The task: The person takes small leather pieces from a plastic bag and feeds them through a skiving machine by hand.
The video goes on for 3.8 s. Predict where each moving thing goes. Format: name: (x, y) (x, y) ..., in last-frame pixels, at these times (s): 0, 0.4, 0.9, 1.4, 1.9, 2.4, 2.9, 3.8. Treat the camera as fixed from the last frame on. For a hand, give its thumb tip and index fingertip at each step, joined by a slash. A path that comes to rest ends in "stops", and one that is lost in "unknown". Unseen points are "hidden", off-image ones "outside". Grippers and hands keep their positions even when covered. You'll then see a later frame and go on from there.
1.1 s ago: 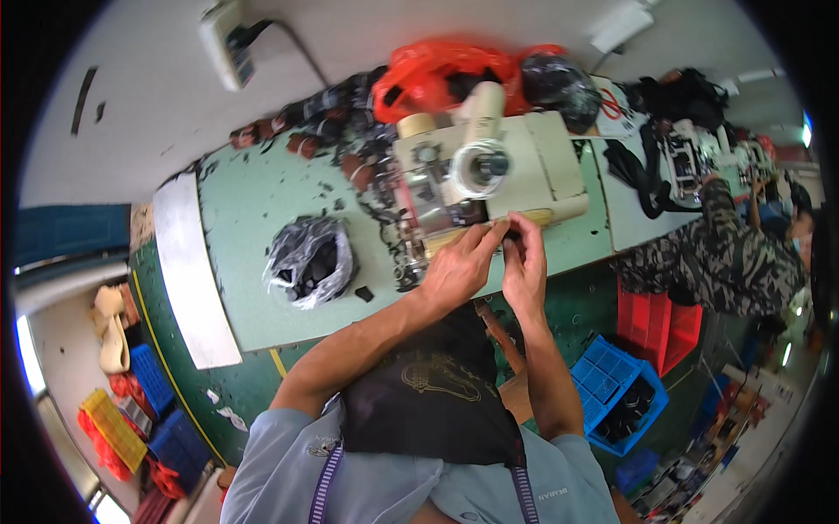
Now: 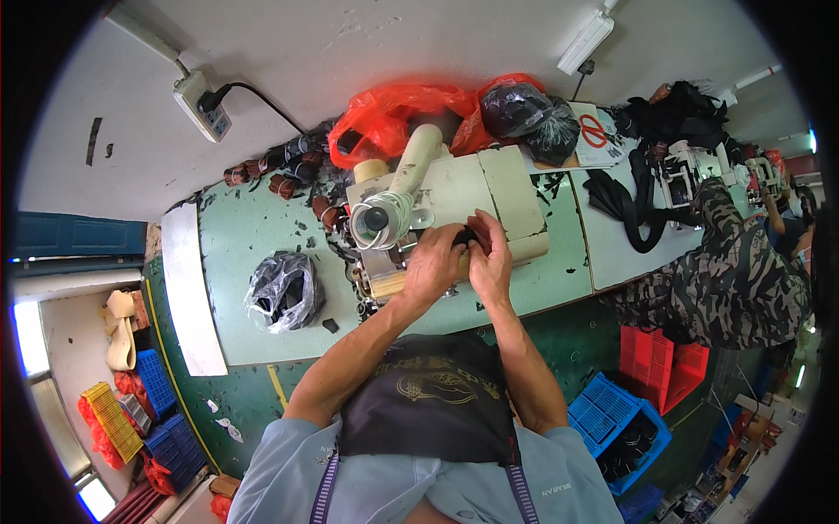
small black leather piece: (467, 237) (468, 236) (462, 248) (393, 277) (401, 277) (406, 271) (409, 270) (415, 268)
left hand: (462, 247)/(459, 229) (458, 243)/(459, 226) (452, 256)/(451, 240) (385, 276)/(383, 270) (389, 269)/(388, 269) (389, 269)/(387, 272) (389, 270)/(387, 269) (388, 271)/(383, 264)
right hand: (475, 242)/(478, 214) (477, 243)/(476, 221) (467, 255)/(466, 242) (399, 277)/(395, 278) (403, 271)/(404, 279) (404, 271)/(412, 275) (405, 271)/(413, 271) (410, 269)/(417, 267)

